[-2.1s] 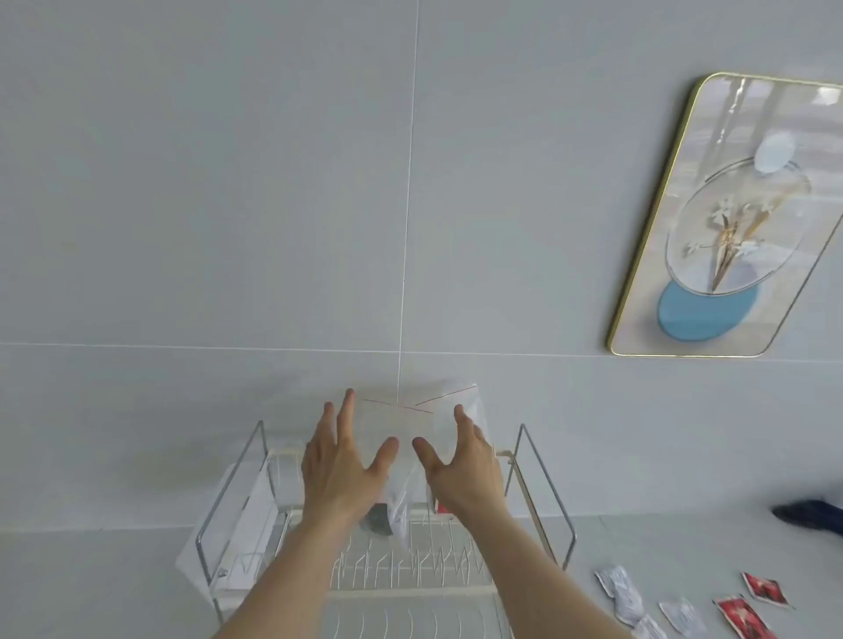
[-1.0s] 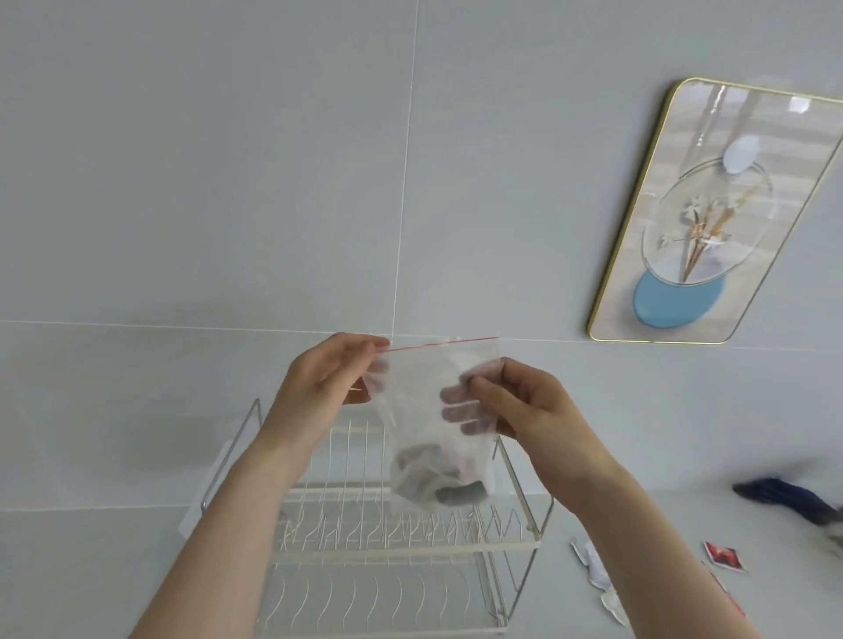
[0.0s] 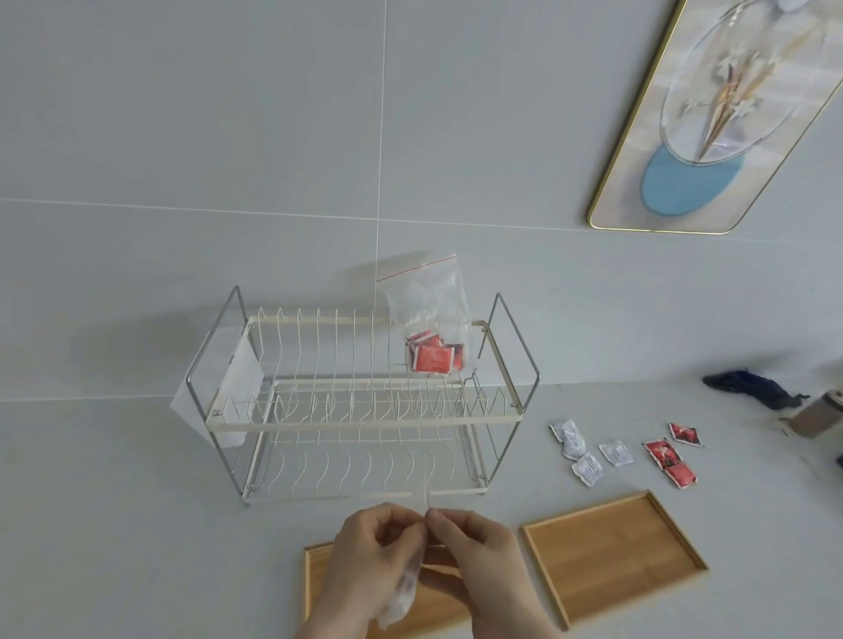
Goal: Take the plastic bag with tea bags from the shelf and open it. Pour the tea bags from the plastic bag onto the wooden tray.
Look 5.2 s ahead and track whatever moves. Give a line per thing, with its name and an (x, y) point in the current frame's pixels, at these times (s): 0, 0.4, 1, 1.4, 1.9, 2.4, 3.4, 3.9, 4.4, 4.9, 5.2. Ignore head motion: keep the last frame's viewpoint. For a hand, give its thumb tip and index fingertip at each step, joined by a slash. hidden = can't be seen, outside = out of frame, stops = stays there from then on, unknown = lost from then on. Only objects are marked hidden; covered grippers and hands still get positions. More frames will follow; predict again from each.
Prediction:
clear zip bag (for grey tea bags): (408, 573) (415, 558) (446, 552) (450, 495) (425, 500) (419, 554) (456, 522) (428, 534) (330, 557) (218, 613) (203, 598)
bunch of grey-green tea bags: (399, 603) (420, 586) (451, 560) (451, 549) (467, 518) (445, 535) (417, 567) (383, 591) stops
left hand: (424, 530)/(430, 540) (410, 538)/(419, 552) (359, 563)/(385, 471) (478, 583)/(465, 522) (445, 541)/(416, 524) (433, 544)/(418, 498) (412, 536)/(414, 527) (413, 538)/(400, 540) (257, 601)/(246, 591) outside outside
right hand: (428, 523)/(420, 530) (429, 539)/(421, 554) (480, 492)/(479, 508) (535, 420)/(506, 440) (465, 546)/(459, 519) (461, 532)/(454, 520) (506, 484)/(502, 486) (494, 492)/(487, 488) (390, 546)/(391, 548) (286, 593)/(286, 572) (243, 610)/(273, 551)

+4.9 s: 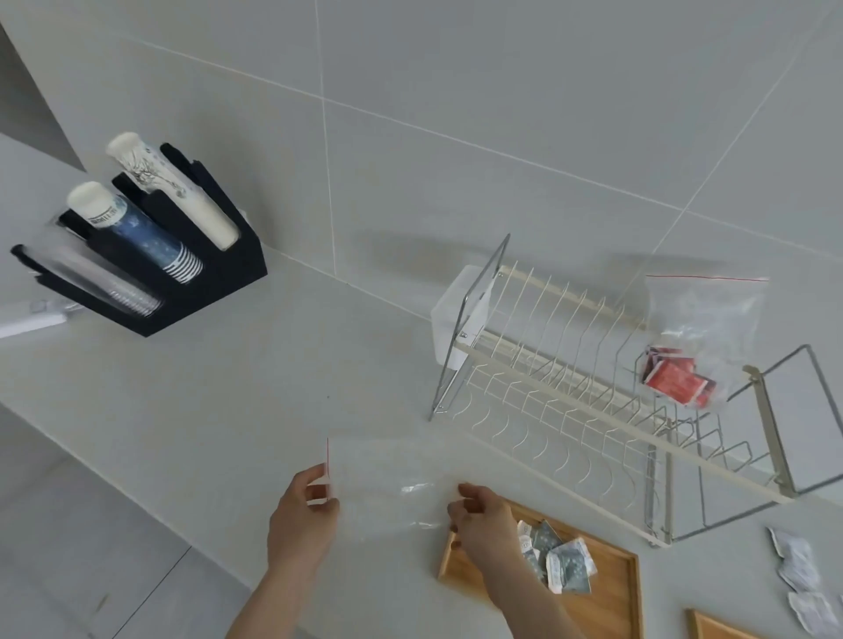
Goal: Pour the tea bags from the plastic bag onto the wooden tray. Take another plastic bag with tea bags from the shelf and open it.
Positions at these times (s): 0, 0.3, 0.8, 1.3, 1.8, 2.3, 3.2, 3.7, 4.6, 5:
clear zip bag (for grey tea bags): (391, 487) (388, 464) stops
clear zip bag (for red tea bags): (698, 337) (698, 337) (698, 337) (698, 337) (698, 337) (710, 334) (678, 559) (605, 577) (618, 585) (617, 559)
bunch of red tea bags: (678, 378) (678, 378) (678, 378) (678, 378) (678, 378) (689, 377) (681, 627) (575, 604) (588, 612) (582, 610)
left hand: (327, 498)/(328, 465) (328, 511)/(310, 455) (413, 468)/(393, 432) (691, 351)/(700, 343) (708, 340)/(645, 305) (705, 339)/(683, 319) (695, 507)/(707, 518) (620, 556)/(637, 546) (625, 553)/(643, 542) (616, 562)/(633, 543)
right hand: (455, 508)/(456, 492) (424, 498)/(450, 468) (499, 526)/(499, 497) (747, 363)/(731, 348) (730, 349)/(779, 340) (753, 350)/(739, 341) (730, 574)/(733, 575) (621, 568)/(629, 558) (623, 550)/(619, 551) (617, 553)/(612, 548)

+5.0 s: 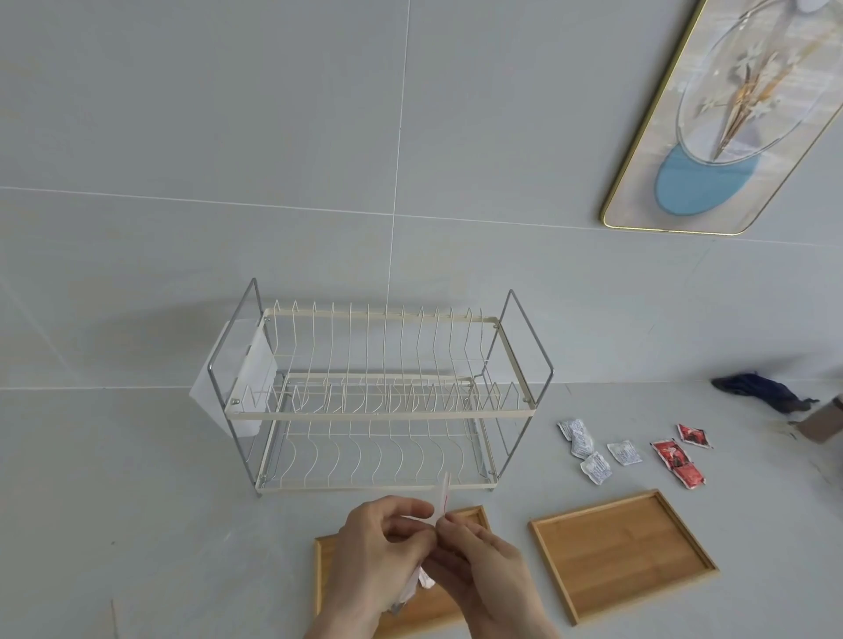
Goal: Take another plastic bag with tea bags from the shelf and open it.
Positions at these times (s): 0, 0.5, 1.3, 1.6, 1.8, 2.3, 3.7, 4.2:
clear zip bag (for red tea bags): (435, 540) (436, 562) (439, 561) (446, 546) (450, 557) (422, 552) (440, 548) (434, 552)
bunch of red tea bags: (431, 601) (424, 604) (428, 596) (438, 593) (445, 591) (408, 584) (433, 588) (425, 595)
left hand: (431, 546)/(438, 519) (446, 540)/(449, 527) (426, 542)/(443, 534) (445, 530)/(453, 528) (445, 539)/(447, 545) (413, 543)/(422, 563) (434, 538)/(443, 521) (438, 545)/(445, 521)
right hand: (433, 535)/(430, 532) (439, 542)/(448, 530) (442, 545)/(456, 545) (450, 539)/(464, 545) (452, 543)/(473, 551) (449, 546)/(465, 553) (443, 547)/(441, 535) (437, 539)/(432, 525)

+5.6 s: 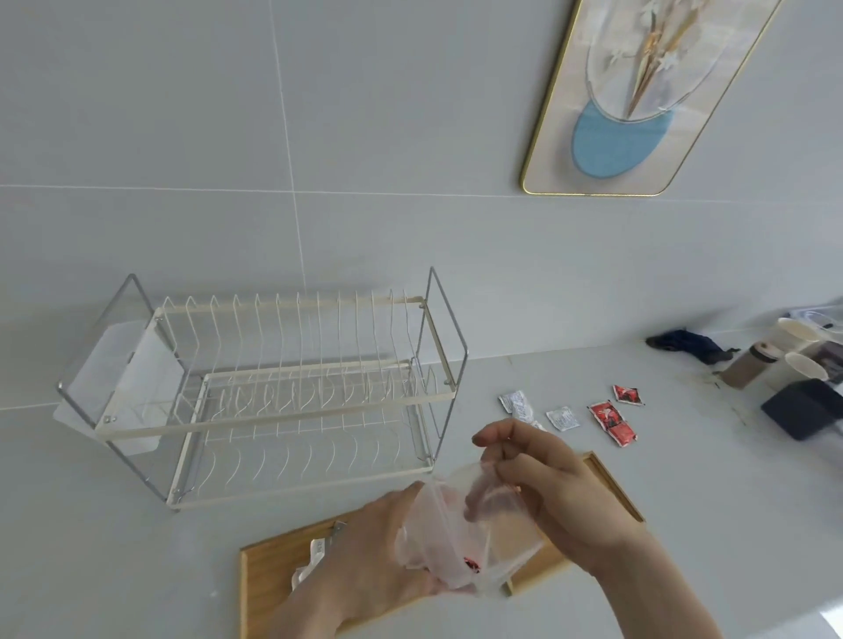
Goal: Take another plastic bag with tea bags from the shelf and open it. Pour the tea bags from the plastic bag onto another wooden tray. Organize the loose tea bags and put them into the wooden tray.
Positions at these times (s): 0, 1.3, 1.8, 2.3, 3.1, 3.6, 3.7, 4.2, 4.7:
clear zip bag (for red tea bags): (468, 530) (600, 489) (605, 481) (634, 439) (474, 499) (245, 612) (194, 636) (111, 635) (111, 635)
bunch of red tea bags: (448, 551) (567, 484) (567, 518) (574, 515) stops
left hand: (468, 588)/(471, 494) (614, 471)/(594, 451) (594, 476)/(577, 454) (605, 455)/(599, 449) (439, 528)/(436, 529) outside outside outside (249, 572)/(226, 537)
right hand: (498, 474)/(475, 450) (626, 459)/(618, 456) (649, 436)/(646, 435) (697, 404)/(691, 398) (525, 483)/(519, 474) (312, 575)/(313, 556) (268, 578)/(260, 565) (136, 610)/(179, 532) (322, 559)/(320, 520)

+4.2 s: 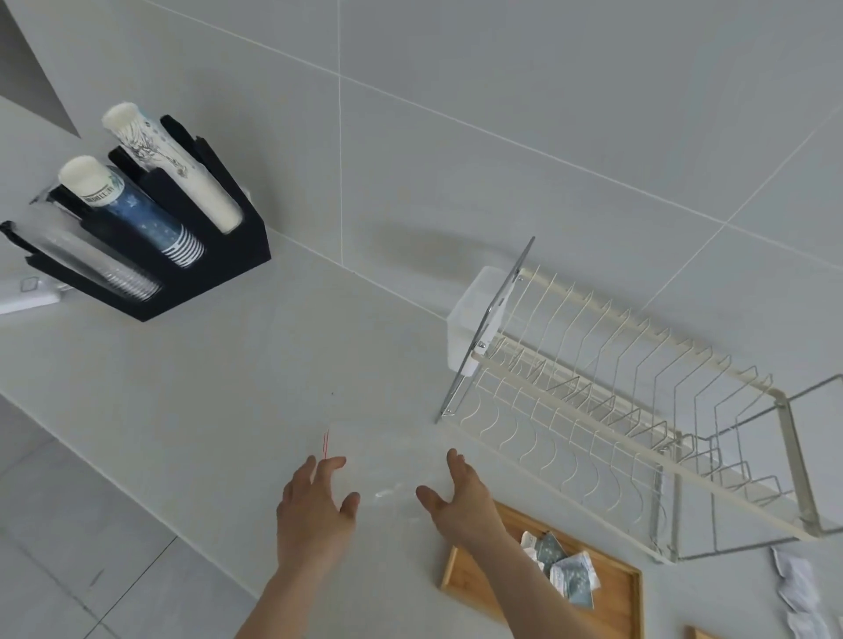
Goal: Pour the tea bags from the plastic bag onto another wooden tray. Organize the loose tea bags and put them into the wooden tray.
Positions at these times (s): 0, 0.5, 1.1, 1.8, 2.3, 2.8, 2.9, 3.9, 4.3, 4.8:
white tea bag: (809, 627) (809, 627) (809, 627) (802, 623) (743, 581) (688, 604) (654, 596) hidden hidden hidden
small bunch of white tea bags: (796, 581) (796, 581) (796, 581) (796, 581) (794, 600) outside outside (577, 582) (597, 598) (597, 598)
left hand: (352, 493)/(341, 459) (501, 526)/(489, 481) outside (827, 631)/(825, 622) (757, 581)/(770, 591) (697, 609)/(707, 608) (662, 597)/(676, 599) (532, 589)/(531, 570) (632, 613)/(632, 593) outside
right hand: (422, 486)/(454, 448) (564, 569)/(564, 530) outside outside (810, 607)/(808, 591) (771, 636)/(783, 627) (738, 638)/(748, 631) outside/(561, 634) outside outside

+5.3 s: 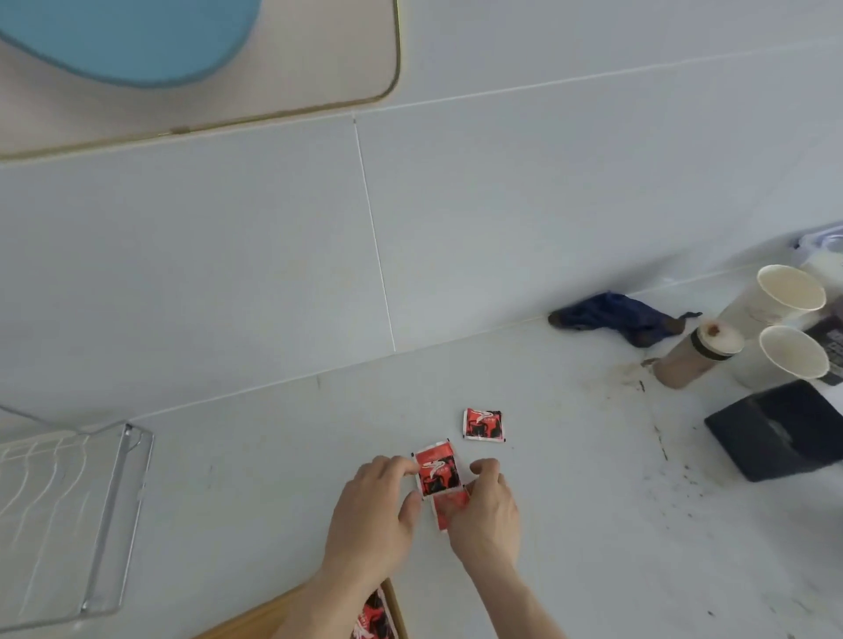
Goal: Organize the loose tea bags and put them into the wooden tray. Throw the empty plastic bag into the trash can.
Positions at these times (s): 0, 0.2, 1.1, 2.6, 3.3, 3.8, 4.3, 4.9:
red and black tea bag: (436, 469) (448, 466) (314, 552) (274, 638) outside outside hidden hidden
red tea bag: (449, 509) (479, 512) (437, 505) outside outside hidden hidden hidden
red and black tea bag: (483, 424) (483, 424) (449, 542) outside outside hidden hidden hidden
left hand: (419, 483)/(421, 459) (446, 472)/(449, 424) (301, 562)/(299, 539) outside/(286, 638) outside outside outside outside
right hand: (449, 497)/(469, 471) (472, 506)/(478, 503) (433, 507)/(441, 491) outside/(347, 632) outside outside outside outside

